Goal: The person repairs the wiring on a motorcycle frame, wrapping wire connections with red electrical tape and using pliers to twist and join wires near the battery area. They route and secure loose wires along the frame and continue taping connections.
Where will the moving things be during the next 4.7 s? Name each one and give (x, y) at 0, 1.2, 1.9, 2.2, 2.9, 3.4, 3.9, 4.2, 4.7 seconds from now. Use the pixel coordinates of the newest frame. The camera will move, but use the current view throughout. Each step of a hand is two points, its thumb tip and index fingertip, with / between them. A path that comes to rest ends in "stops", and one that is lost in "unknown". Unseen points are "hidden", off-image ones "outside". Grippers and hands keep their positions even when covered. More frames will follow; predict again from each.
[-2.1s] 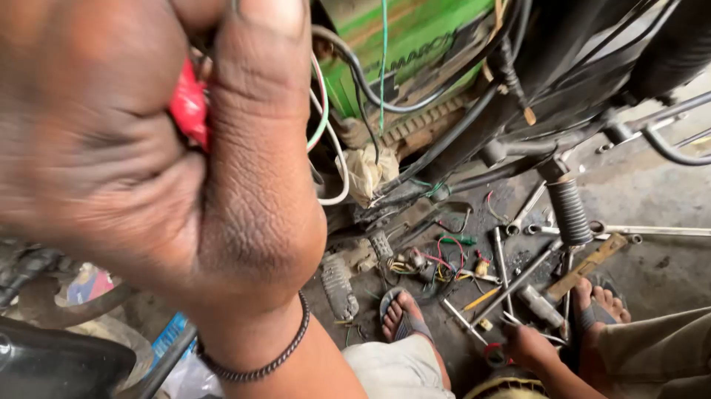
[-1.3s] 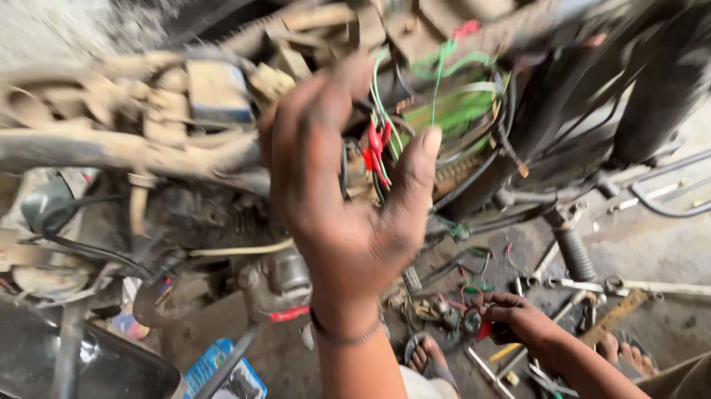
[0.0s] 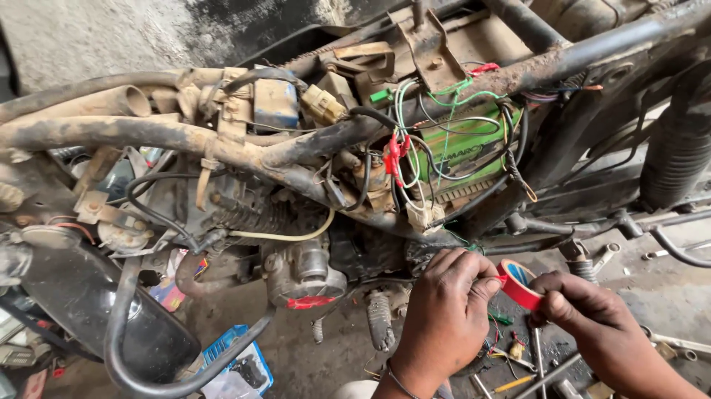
red electrical tape roll: (520, 285) (435, 140) (452, 171) (435, 132) (435, 98) (414, 121) (427, 133) (426, 131) (434, 179)
wire bundle with red-taped joints: (397, 155) (397, 155) (416, 155) (422, 163) (423, 159) (429, 167) (428, 170) (420, 171) (405, 156)
left hand: (495, 277)/(487, 277) (413, 134)/(399, 106) (402, 143)/(404, 136) (398, 154)/(401, 135) (421, 150)/(409, 135) (403, 139)/(385, 144) (392, 133)/(393, 112) (376, 116)/(377, 106) (387, 153)/(396, 132)
right hand: (552, 298)/(537, 299) (450, 163)/(447, 152) (472, 193)/(466, 175) (438, 189)/(429, 122) (416, 76)/(464, 71) (436, 142)/(409, 87) (449, 137)/(423, 96) (460, 132)/(443, 91) (430, 167)/(416, 149)

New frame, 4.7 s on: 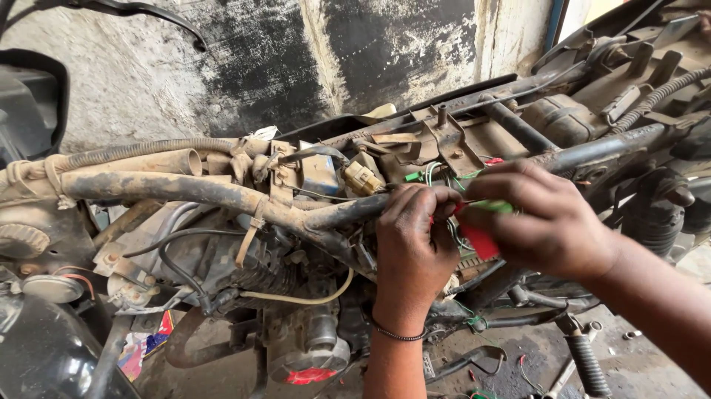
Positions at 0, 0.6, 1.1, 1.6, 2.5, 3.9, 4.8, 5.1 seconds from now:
red electrical tape roll: (478, 236) (466, 177) (457, 187) (462, 217) (438, 194) (456, 220) (443, 182) (445, 189)
wire bundle with red-taped joints: (435, 219) (437, 226) (429, 224) (452, 237) (419, 209) hidden (443, 227) (443, 232)
left hand: (438, 215)/(452, 200) (455, 208)/(443, 208) (453, 207)/(446, 195) (440, 228)/(447, 183) (433, 198)/(418, 168) (439, 206)/(441, 189) (424, 187)/(412, 163) (427, 199)/(428, 163)
right hand: (471, 228)/(466, 213) (473, 177)/(493, 147) (473, 203)/(476, 189) (483, 211)/(463, 194) (483, 226)/(474, 200) (481, 190)/(472, 186) (471, 209)/(467, 198) (469, 195)/(452, 174)

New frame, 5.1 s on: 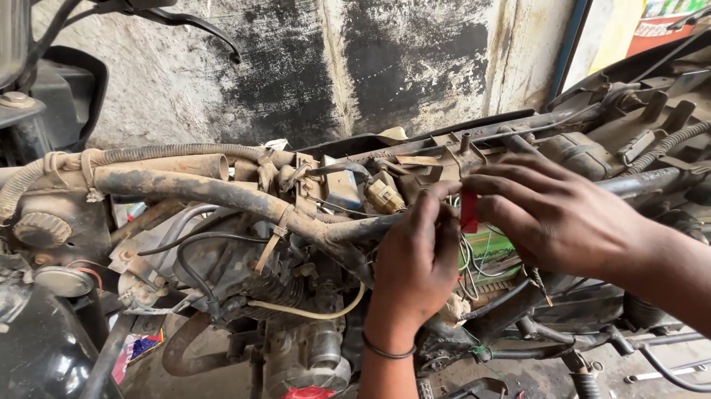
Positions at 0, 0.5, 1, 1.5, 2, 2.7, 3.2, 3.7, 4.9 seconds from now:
red electrical tape roll: (469, 208) (496, 237) (464, 212) (472, 206) (475, 202) (478, 221) (488, 249) (466, 214) (468, 206)
wire bundle with red-taped joints: (467, 249) (452, 243) (440, 222) (471, 243) (462, 250) (477, 257) (447, 248) (439, 227) (461, 239)
left hand: (452, 216)/(456, 182) (476, 238)/(476, 195) (464, 206)/(422, 169) (453, 201)/(451, 186) (452, 206)/(452, 190) (467, 238)/(470, 188) (472, 233)/(474, 221) (469, 210)/(453, 188) (454, 200)/(449, 198)
right hand: (492, 216)/(477, 194) (500, 212)/(485, 196) (517, 233)/(495, 217) (502, 238)/(490, 223) (504, 231)/(497, 214) (487, 215)/(476, 199) (489, 218)/(485, 212) (500, 240)/(499, 231) (493, 225)/(483, 221)

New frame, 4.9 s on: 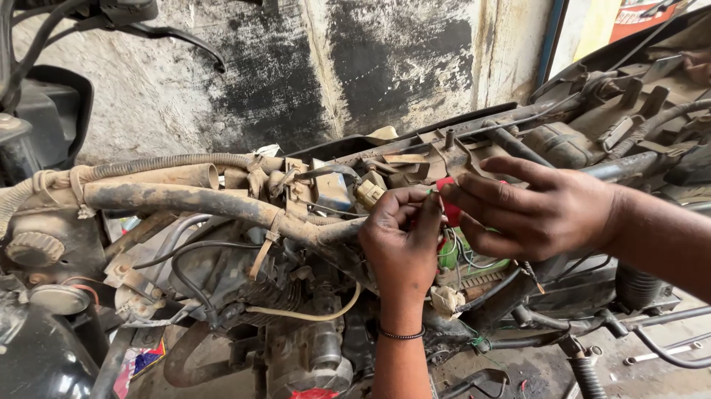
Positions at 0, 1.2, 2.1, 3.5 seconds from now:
red electrical tape roll: (449, 202) (446, 200) (490, 238) (477, 251)
wire bundle with red-taped joints: (444, 234) (421, 217) (435, 230) (455, 240)
left hand: (435, 196)/(430, 195) (440, 202)/(427, 185) (468, 217)/(462, 208) (482, 224)/(468, 221)
right hand: (474, 219)/(463, 215) (494, 226)/(480, 213) (486, 213)/(479, 205) (481, 261)/(474, 252)

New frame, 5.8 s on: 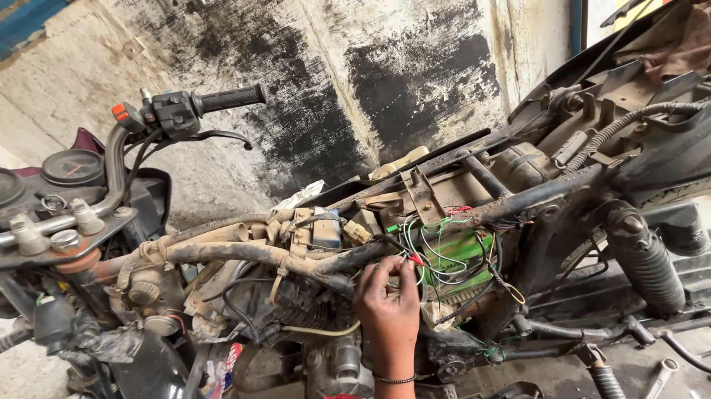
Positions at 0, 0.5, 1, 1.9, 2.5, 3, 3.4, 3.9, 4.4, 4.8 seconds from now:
wire bundle with red-taped joints: (413, 259) (399, 269) (409, 292) (386, 276) stops
black wire with twisted bare end: (503, 284) (503, 284) (503, 284) (503, 284) (503, 284) (503, 280) (506, 277) (508, 279) (532, 280) hidden
left hand: (408, 263)/(400, 260) (398, 267)/(393, 271) (403, 271)/(398, 274) (348, 271)/(333, 268) (342, 267)/(327, 265) (364, 265)/(347, 258) (372, 266)/(345, 263) (367, 285)/(354, 286) (522, 256)/(486, 222) (521, 252)/(483, 224)

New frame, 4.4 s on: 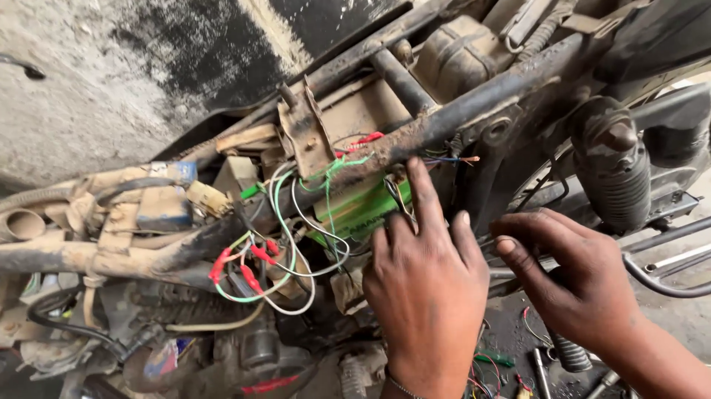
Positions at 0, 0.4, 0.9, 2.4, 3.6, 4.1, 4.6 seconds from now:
wire bundle with red-taped joints: (248, 265) (248, 265) (248, 265) (248, 265) (248, 265) (277, 264) (277, 274)
black wire with twisted bare end: (484, 241) hidden hidden hidden (432, 260) stops
left hand: (466, 213)/(407, 161) (466, 204)/(408, 163) (469, 204)/(412, 162) (485, 228)/(408, 175) (218, 279)/(227, 283) (253, 277)/(268, 269) (245, 283)/(263, 283)
right hand: (502, 244)/(503, 225) (495, 270)/(498, 264) (494, 311)/(480, 286) (378, 140)/(371, 132) (375, 148)/(367, 138) (375, 148)/(382, 141) (379, 146)/(388, 139)

